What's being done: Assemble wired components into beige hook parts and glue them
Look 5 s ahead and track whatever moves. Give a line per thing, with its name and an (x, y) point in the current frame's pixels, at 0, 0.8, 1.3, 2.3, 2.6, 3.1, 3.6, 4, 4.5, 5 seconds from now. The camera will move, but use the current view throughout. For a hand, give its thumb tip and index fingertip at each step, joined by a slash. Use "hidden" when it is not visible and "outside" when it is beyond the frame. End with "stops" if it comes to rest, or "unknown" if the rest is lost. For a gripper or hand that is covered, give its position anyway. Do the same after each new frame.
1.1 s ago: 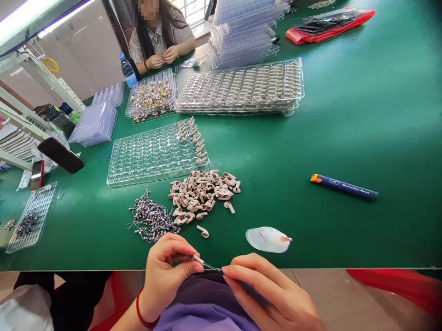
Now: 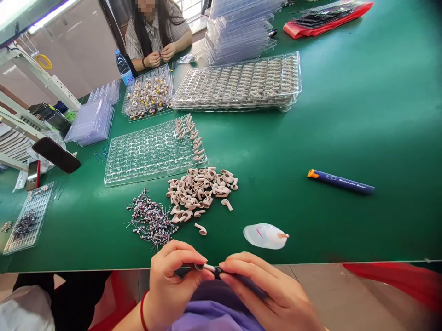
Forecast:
beige hook part: (206, 268) (207, 269) (210, 270) (210, 279) (214, 279) (216, 280) (218, 282) (215, 278) (200, 253) (201, 253)
small wired component: (218, 269) (219, 272) (219, 270) (223, 279) (221, 279) (222, 280) (222, 282) hidden hidden hidden
translucent glue bottle: (265, 236) (265, 236) (265, 236) (265, 236) (265, 236) (265, 236) (265, 236) (265, 236) (264, 242) (258, 280)
left hand: (214, 274)/(207, 263) (214, 275)/(206, 264) (213, 274)/(212, 270) (222, 313)/(208, 268) (217, 280)/(218, 292) (219, 283)/(223, 292) (220, 287)/(225, 289) (216, 285)/(221, 278) (196, 257)/(201, 254) (196, 257)/(201, 255)
right hand: (230, 274)/(223, 272) (229, 274)/(225, 276) (226, 271)/(226, 282) (228, 279)/(221, 280) (229, 279)/(219, 278) (229, 280)/(220, 284) (230, 281)/(221, 285) (239, 280)/(228, 275) (253, 247)/(256, 226) (253, 290)/(249, 265)

